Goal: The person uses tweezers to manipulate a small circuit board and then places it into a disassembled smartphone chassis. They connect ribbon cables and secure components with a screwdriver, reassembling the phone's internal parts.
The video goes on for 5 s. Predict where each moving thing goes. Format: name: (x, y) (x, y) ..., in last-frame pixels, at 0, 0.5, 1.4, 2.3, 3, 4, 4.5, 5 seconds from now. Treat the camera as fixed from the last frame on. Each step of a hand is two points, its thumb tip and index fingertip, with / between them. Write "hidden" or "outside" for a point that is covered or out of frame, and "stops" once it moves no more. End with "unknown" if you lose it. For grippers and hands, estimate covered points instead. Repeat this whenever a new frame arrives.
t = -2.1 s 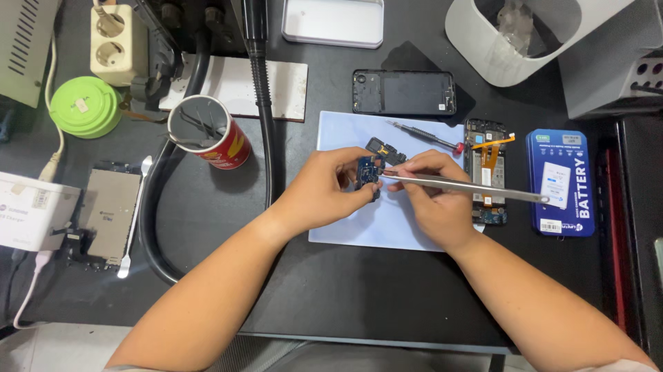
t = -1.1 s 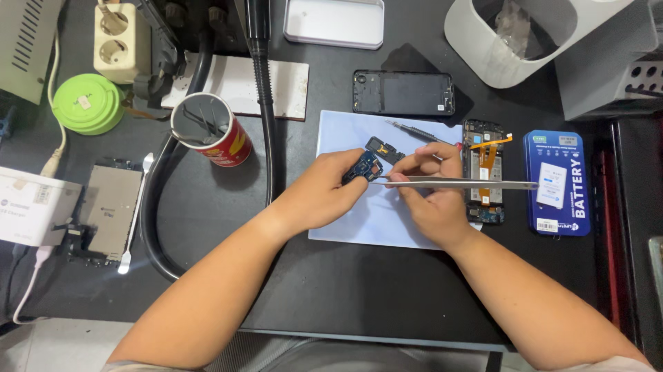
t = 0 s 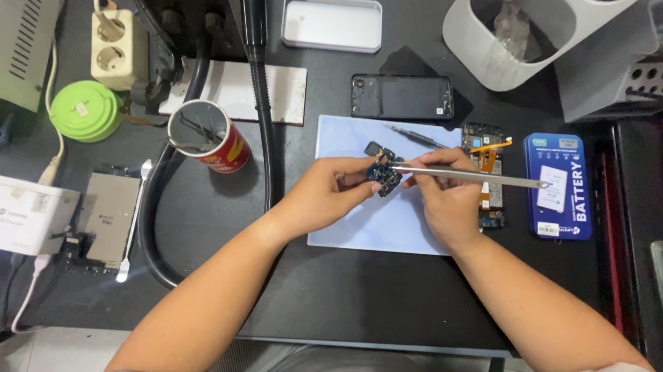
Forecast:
small blue circuit board: (383, 175) (381, 181) (387, 176) (367, 169) (369, 157) (361, 159) (358, 154) (371, 172)
long metal tweezers: (468, 176) (455, 184) (456, 176) (461, 179) (459, 180) (463, 206) (472, 169) (431, 141)
left hand: (378, 189)/(390, 166) (372, 190)/(377, 171) (373, 192)/(373, 173) (368, 183)/(383, 161) (370, 166)/(371, 159) (363, 153)/(362, 165) (362, 160)/(363, 149) (360, 182)/(370, 170)
right hand: (415, 168)/(424, 161) (399, 176)/(407, 169) (403, 175)/(415, 170) (403, 174)/(416, 169) (401, 176)/(412, 170) (402, 186)/(413, 180) (427, 164)/(421, 154) (415, 168)/(416, 164)

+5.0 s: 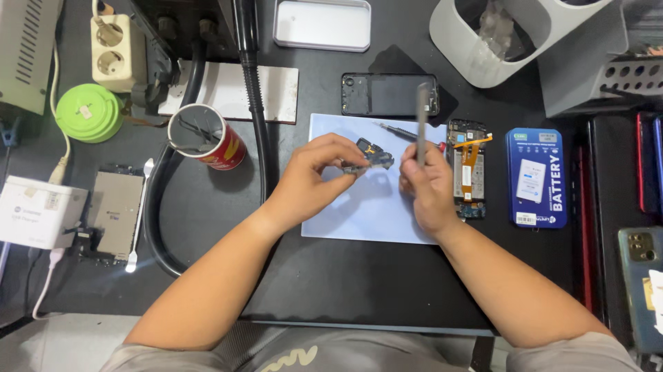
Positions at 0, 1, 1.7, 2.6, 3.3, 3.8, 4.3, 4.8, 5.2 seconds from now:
small blue circuit board: (363, 166) (350, 145) (356, 145) (363, 154) (370, 148) stops
long metal tweezers: (422, 134) (412, 141) (393, 147) (374, 141) stops
left hand: (353, 176)/(361, 165) (348, 153)/(351, 129) (349, 147)/(344, 127) (356, 152)/(357, 136) (361, 172)/(359, 128) (363, 173)/(359, 122) (365, 170)/(362, 126) stops
right hand: (406, 161)/(406, 157) (414, 154)/(416, 142) (400, 155)/(397, 140) (367, 175)/(375, 142) (378, 168)/(398, 144) (381, 165)/(404, 143) (379, 164)/(402, 140) stops

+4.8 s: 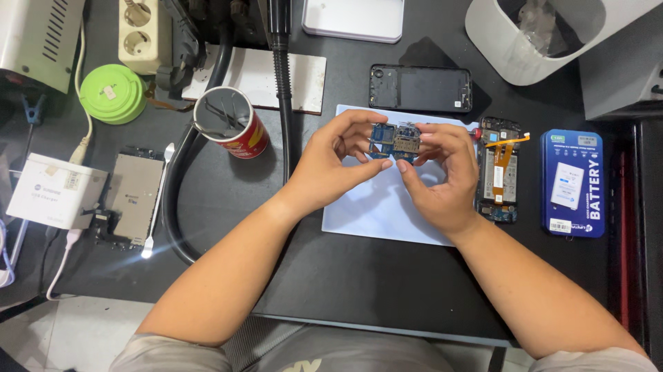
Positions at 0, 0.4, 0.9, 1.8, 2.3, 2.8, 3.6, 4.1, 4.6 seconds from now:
small blue circuit board: (395, 142) (394, 142) (394, 141) (394, 142) (396, 141) (399, 139) (398, 146) (395, 162) (393, 149)
left hand: (387, 167)/(387, 120) (388, 165)/(386, 120) (386, 164)/(386, 118) (385, 164)/(385, 119) (382, 156)/(387, 115) (372, 140)/(374, 117) (378, 144)/(378, 124) (381, 153)/(384, 146) (376, 143)/(377, 124)
right hand: (400, 163)/(424, 136) (402, 161)/(423, 136) (400, 161)/(423, 136) (398, 165)/(416, 147) (399, 163)/(423, 145) (402, 162)/(425, 145) (404, 163)/(424, 144) (410, 160)/(417, 152) (395, 170)/(421, 133)

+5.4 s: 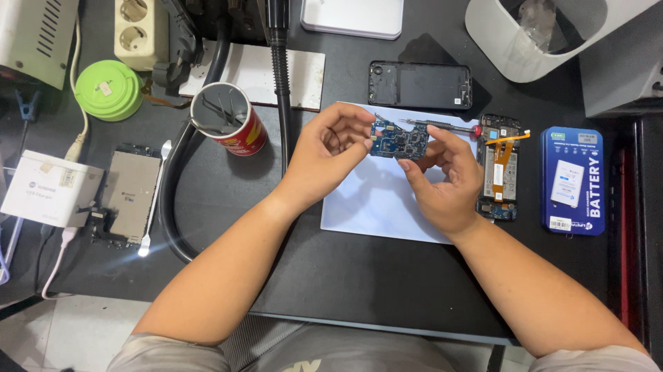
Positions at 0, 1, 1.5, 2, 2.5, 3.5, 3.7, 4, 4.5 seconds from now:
small blue circuit board: (399, 141) (398, 142) (396, 147) (399, 154) (399, 162) (395, 161) stops
left hand: (365, 145)/(371, 120) (370, 147)/(377, 129) (377, 160)/(383, 137) (388, 173)/(393, 143) (387, 170)/(396, 159) (386, 164)/(381, 155) (386, 165)/(380, 155) (384, 163)/(378, 153) (379, 156)/(373, 150)
right hand: (402, 163)/(431, 128) (403, 162)/(428, 125) (398, 164)/(416, 125) (399, 170)/(407, 128) (395, 175)/(400, 130) (395, 175)/(393, 135) (393, 177)/(391, 140) (393, 179)/(389, 144) (406, 188)/(390, 161)

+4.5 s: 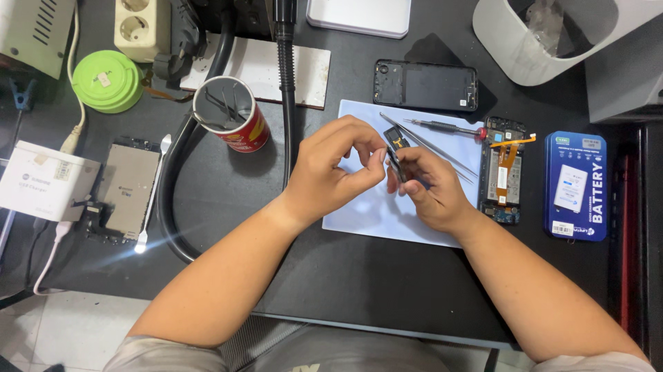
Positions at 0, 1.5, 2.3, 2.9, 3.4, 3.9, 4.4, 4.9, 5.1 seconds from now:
small blue circuit board: (396, 164) (396, 148) (386, 101) (382, 102) (372, 90) (379, 93) (385, 103) (393, 114) (393, 130)
open phone chassis with orange ribbon cable: (502, 169) (502, 169) (507, 162) (509, 165) (444, 166) (394, 196) (390, 199) (388, 196) (389, 203)
left hand: (382, 156)/(376, 150) (385, 151)/(392, 138) (376, 113)/(367, 92) (370, 115)/(361, 95) (363, 102)/(351, 81) (372, 109)/(360, 86) (377, 115)/(370, 89) (384, 123)/(378, 97) (384, 138)/(379, 114)
right hand: (408, 189)/(391, 161) (416, 165)/(391, 145) (489, 170)/(571, 124) (489, 181)/(546, 148) (438, 204)/(462, 135) (395, 228)/(400, 164) (393, 230)/(395, 169) (387, 222)/(402, 158) (398, 163)/(410, 118)

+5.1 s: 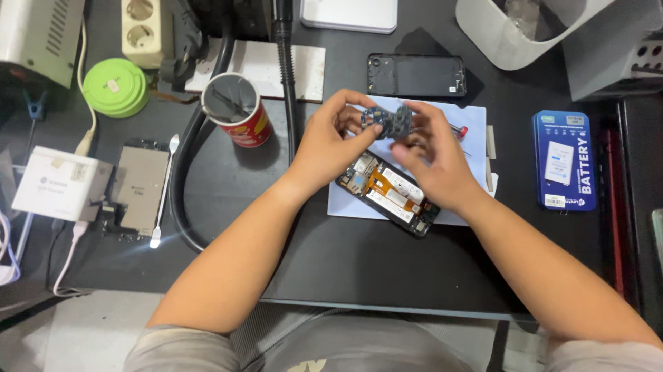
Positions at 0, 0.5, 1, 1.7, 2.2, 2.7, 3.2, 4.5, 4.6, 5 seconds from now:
small blue circuit board: (387, 122) (395, 141) (397, 145) (428, 119) (431, 115) (407, 108) (396, 116) (393, 120) stops
open phone chassis with orange ribbon cable: (388, 192) (389, 195) (391, 186) (388, 160) (363, 151) (374, 158) stops
left hand: (380, 131)/(373, 108) (340, 214)/(365, 153) (356, 189)/(383, 134) (391, 155)/(392, 117) (370, 119)/(376, 113) (378, 150)/(383, 126) (384, 149)/(387, 124) (386, 161)/(387, 126) stops
right hand: (395, 153)/(403, 110) (397, 142)/(396, 131) (405, 144)/(401, 135) (435, 123)/(434, 113) (435, 121)/(449, 104) (422, 126)/(429, 108) (413, 136)/(417, 119) (415, 129)/(416, 114) stops

